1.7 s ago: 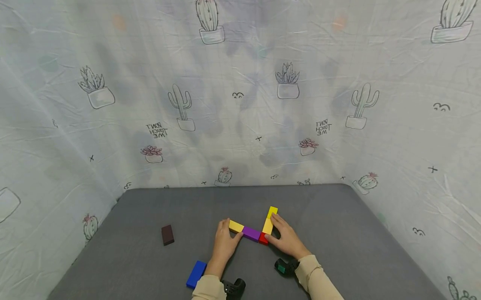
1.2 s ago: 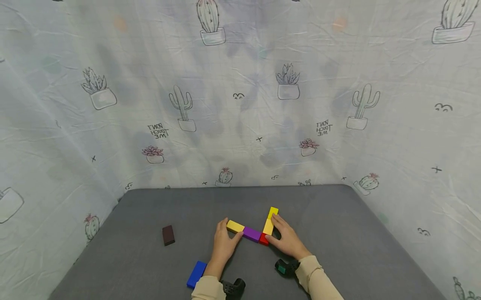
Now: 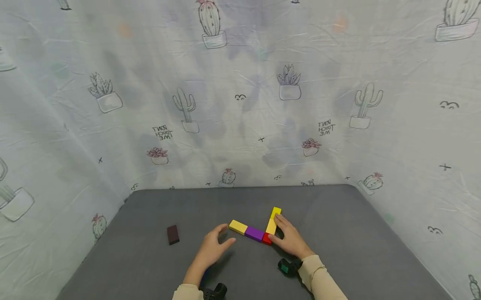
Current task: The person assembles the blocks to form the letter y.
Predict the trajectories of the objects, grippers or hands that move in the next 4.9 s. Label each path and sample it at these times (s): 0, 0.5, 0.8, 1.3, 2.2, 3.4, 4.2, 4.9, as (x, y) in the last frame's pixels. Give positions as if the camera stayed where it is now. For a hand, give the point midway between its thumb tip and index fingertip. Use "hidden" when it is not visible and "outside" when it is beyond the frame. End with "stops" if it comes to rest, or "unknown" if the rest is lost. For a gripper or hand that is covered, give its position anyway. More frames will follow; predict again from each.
blue rectangular block: (200, 273) (200, 273) (202, 272) (199, 273) (198, 274) (203, 270) (212, 269) (227, 271)
left hand: (228, 233) (210, 258) (208, 264) (202, 268) (197, 275) (201, 271) (212, 270) (227, 272)

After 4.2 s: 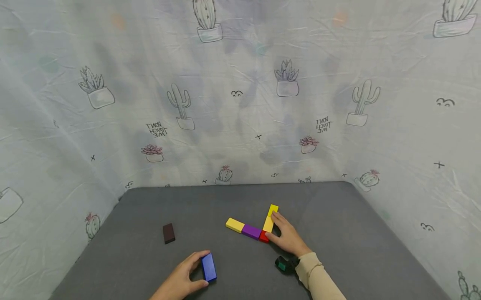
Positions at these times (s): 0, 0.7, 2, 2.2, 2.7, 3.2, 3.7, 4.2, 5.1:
blue rectangular block: (209, 268) (224, 269) (250, 263) (254, 261) (258, 260) (259, 257) (260, 255) (261, 252) (261, 251)
left hand: (209, 269) (224, 271) (250, 264) (253, 263) (257, 261) (255, 258) (256, 258) stops

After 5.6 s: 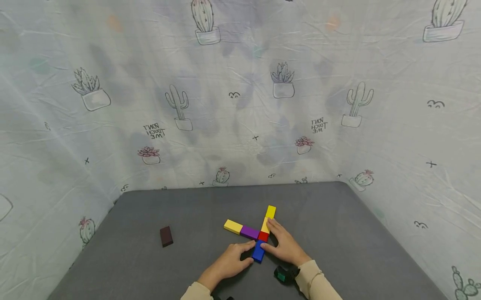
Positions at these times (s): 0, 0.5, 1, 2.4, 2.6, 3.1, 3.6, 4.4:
left hand: (254, 254) (253, 254) (231, 238) (164, 234) (163, 235) (162, 238) (163, 239) (169, 234)

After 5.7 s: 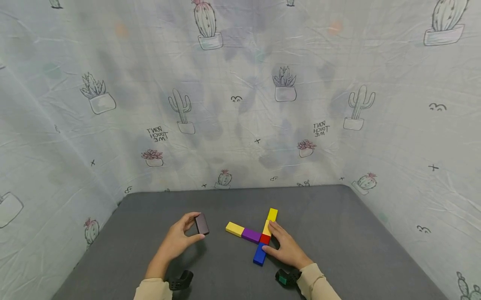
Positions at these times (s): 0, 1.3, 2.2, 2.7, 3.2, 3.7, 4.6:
dark brown rectangular block: (201, 224) (244, 261) (249, 274) (251, 274) (252, 273) stops
left hand: (199, 226) (244, 262) (249, 276) (250, 276) (251, 274) stops

